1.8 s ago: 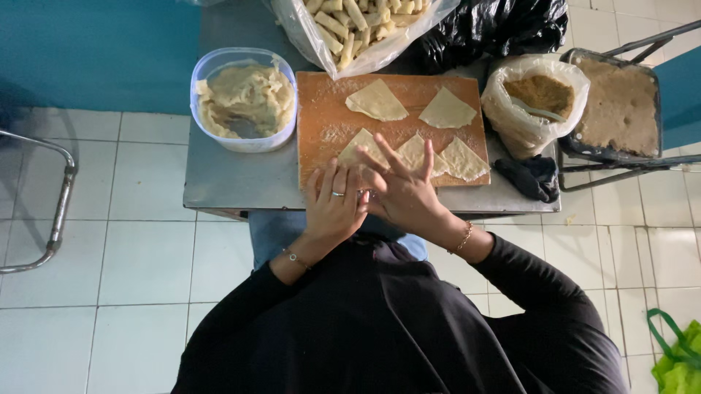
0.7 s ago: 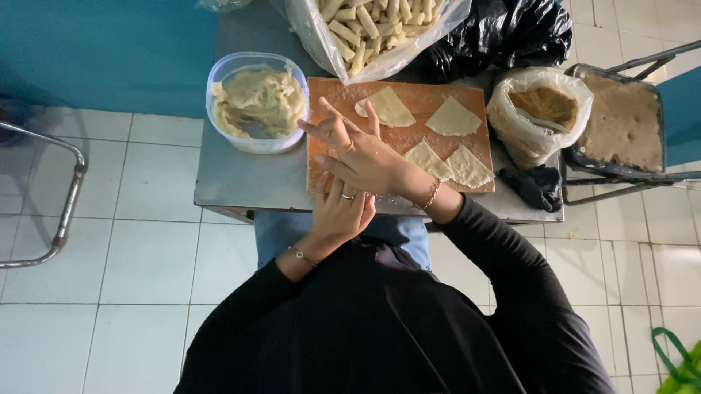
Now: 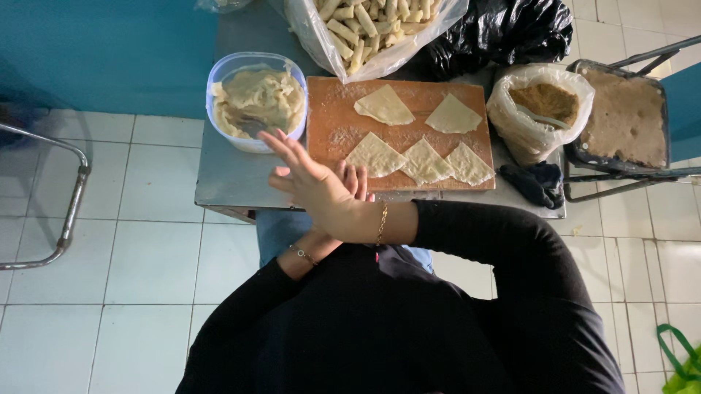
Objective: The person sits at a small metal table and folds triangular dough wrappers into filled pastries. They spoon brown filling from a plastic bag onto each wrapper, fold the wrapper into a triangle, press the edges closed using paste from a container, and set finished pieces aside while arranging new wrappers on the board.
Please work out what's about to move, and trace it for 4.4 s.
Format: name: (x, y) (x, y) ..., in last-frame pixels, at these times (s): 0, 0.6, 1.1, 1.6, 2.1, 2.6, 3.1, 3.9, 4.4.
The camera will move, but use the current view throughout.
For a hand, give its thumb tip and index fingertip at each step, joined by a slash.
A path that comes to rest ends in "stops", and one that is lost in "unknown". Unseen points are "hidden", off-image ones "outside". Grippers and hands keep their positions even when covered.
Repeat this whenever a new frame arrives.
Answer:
white plastic spoon: (543, 118) (543, 118) (543, 118) (543, 118) (533, 110) (534, 121) (554, 112) (397, 152) (395, 154)
left hand: (369, 197)/(361, 169) (369, 203)/(360, 181) (368, 198)/(362, 179) (368, 198)/(358, 171) (368, 200)/(358, 173) (366, 201)/(358, 174) (367, 203)/(358, 176) (356, 191)/(367, 169) (354, 189)/(369, 160)
right hand: (303, 180)/(300, 159) (321, 156)/(316, 129) (306, 164)/(313, 139) (581, 140)/(579, 146) (552, 130)/(559, 131) (550, 125)/(549, 127) (588, 125)/(582, 128) (431, 144)/(431, 139) (424, 147)/(426, 150)

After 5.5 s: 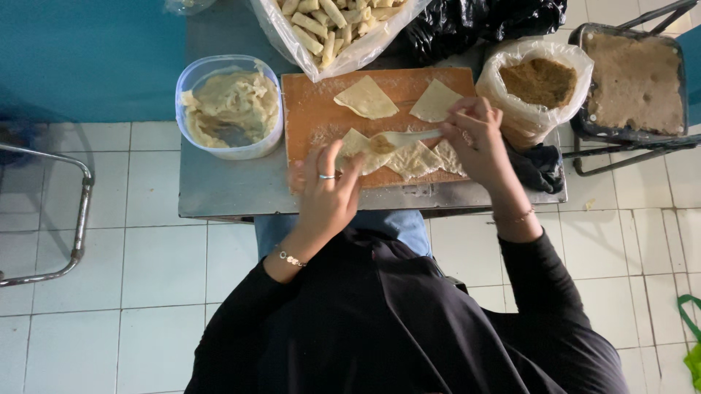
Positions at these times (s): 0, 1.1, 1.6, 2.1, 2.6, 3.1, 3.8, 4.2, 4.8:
white plastic spoon: (403, 138) (445, 143) (490, 144) (485, 148) (488, 146) (476, 94) (471, 91) (471, 93) (404, 92)
left hand: (353, 180)/(362, 153) (393, 174)/(410, 152) (430, 162)/(459, 145) (440, 162)/(459, 151) (423, 181)/(441, 161) (403, 202)/(393, 196) stops
right hand: (443, 132)/(443, 129) (483, 135)/(484, 134) (526, 143)/(525, 148) (519, 150)/(519, 154) (525, 147)/(524, 156) (520, 100)/(520, 97) (510, 102)/(512, 95) (510, 102)/(512, 96) (442, 93)/(447, 95)

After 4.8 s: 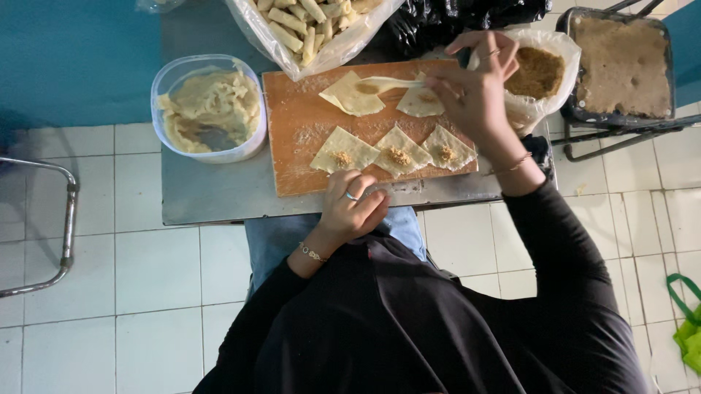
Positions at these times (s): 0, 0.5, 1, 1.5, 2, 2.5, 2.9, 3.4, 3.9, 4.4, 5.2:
white plastic spoon: (389, 84) (369, 93) (371, 95) (538, 76) stops
left hand: (388, 198)/(381, 195) (392, 198)/(383, 196) (378, 190)/(370, 191) (311, 169)/(298, 166) (328, 169)/(323, 165) (345, 164)/(348, 145) (345, 167)/(347, 153) (341, 167)/(353, 155) (349, 160)/(342, 158) (339, 166)/(339, 157) (340, 159)/(340, 152)
right hand: (429, 84)/(434, 86) (405, 108)/(405, 102) (406, 114)/(409, 110) (529, 104)/(551, 86) (369, 159)/(372, 149) (360, 154)/(360, 143) (366, 168)/(356, 151) (358, 176)/(365, 140) (357, 164)/(358, 154) (364, 164)/(358, 153) (355, 155)/(347, 150)

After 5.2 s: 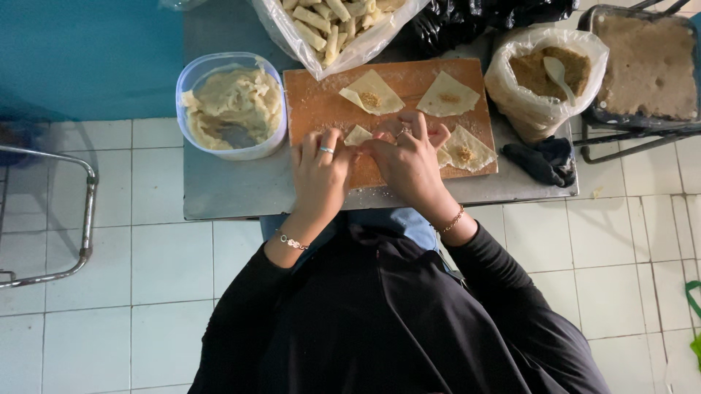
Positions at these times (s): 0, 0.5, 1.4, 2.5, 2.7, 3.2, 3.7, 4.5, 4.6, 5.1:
triangular dough wrapper: (357, 140) (354, 136) (359, 122) (349, 25) stops
triangular dough wrapper: (438, 156) (438, 156) (438, 156) (438, 156) (422, 157) (432, 151) (435, 144) (426, 143) (425, 143) (421, 138)
left hand: (354, 158)/(354, 151) (346, 156)/(350, 136) (356, 146)/(351, 111) (389, 163)/(378, 151) (401, 161)/(383, 149) (406, 159)/(412, 141) (415, 163)/(418, 148) (415, 161)/(409, 156) (416, 158)/(409, 153) (413, 158)/(412, 147)
right hand: (369, 154)/(361, 149) (367, 146)/(364, 142) (369, 139)/(357, 123) (436, 138)/(437, 117) (446, 160)/(453, 149) (435, 162)/(441, 150) (424, 163)/(433, 140) (428, 163)/(436, 127) (428, 158)/(435, 128) (430, 155)/(426, 147)

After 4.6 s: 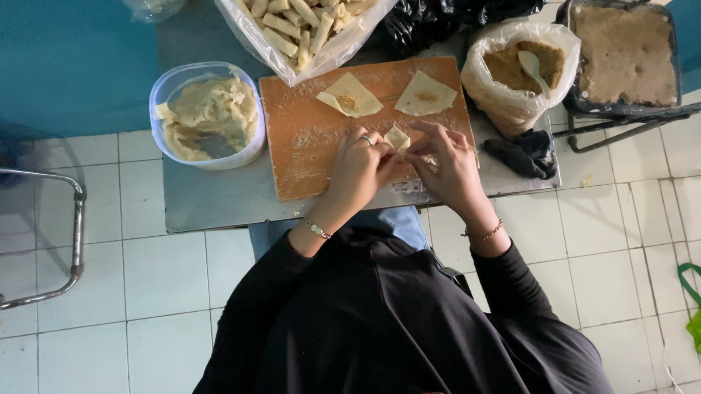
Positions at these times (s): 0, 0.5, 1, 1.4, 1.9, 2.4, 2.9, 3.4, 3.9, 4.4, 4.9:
triangular dough wrapper: (398, 143) (396, 139) (397, 140) (396, 138) (395, 135) (394, 131) (385, 125) (363, 126) (313, 40) stops
triangular dough wrapper: (437, 155) (437, 155) (437, 155) (437, 155) (437, 155) (437, 155) (437, 155) (441, 152) (444, 150) (446, 149) (453, 148)
left hand: (397, 158)/(391, 153) (394, 157)/(392, 147) (393, 151)/(392, 141) (389, 159)/(389, 144) (391, 174)/(391, 150) (388, 158)/(384, 126) (378, 154)/(374, 112) (368, 182)/(364, 163) (391, 173)/(388, 157) (424, 160)/(414, 146) (443, 152)/(449, 131)
right hand: (409, 157)/(413, 128) (410, 154)/(405, 147) (398, 155)/(404, 150) (404, 155)/(402, 143) (404, 151)/(402, 141) (403, 148)/(394, 123) (395, 135)/(389, 121) (367, 129)/(367, 117) (361, 66)/(352, 37) (468, 158)/(478, 146) (471, 153)/(477, 148)

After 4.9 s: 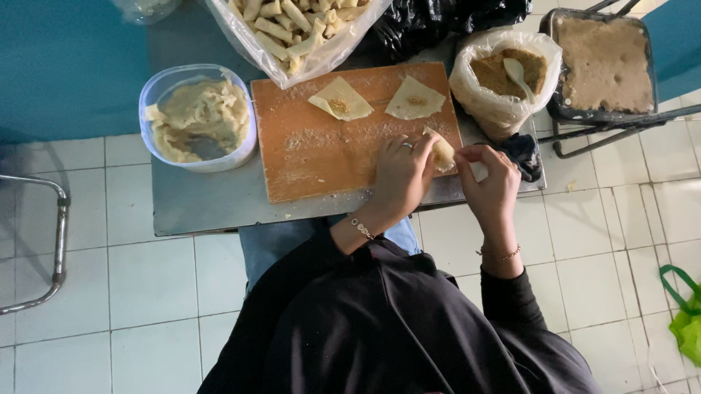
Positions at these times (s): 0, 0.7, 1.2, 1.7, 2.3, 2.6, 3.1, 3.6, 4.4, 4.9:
triangular dough wrapper: (440, 151) (437, 147) (434, 145) (433, 141) (435, 140) (433, 139) (433, 136) (434, 134) (423, 123) (352, 163)
left hand: (431, 156)/(437, 135) (428, 161)/(432, 145) (430, 161)/(428, 153) (436, 155)/(423, 153) (423, 156)/(422, 151) (418, 154)/(423, 146) (423, 155)/(422, 152) (417, 160)/(416, 149) (379, 130)/(385, 93) (325, 118)/(319, 113)
right hand: (458, 156)/(464, 152) (444, 167)/(459, 129) (449, 171)/(453, 134) (444, 154)/(448, 148) (446, 161)/(442, 149) (440, 153)/(444, 149) (443, 145)/(446, 144) (444, 147)/(437, 135) (430, 131)/(426, 120) (369, 165)/(365, 156)

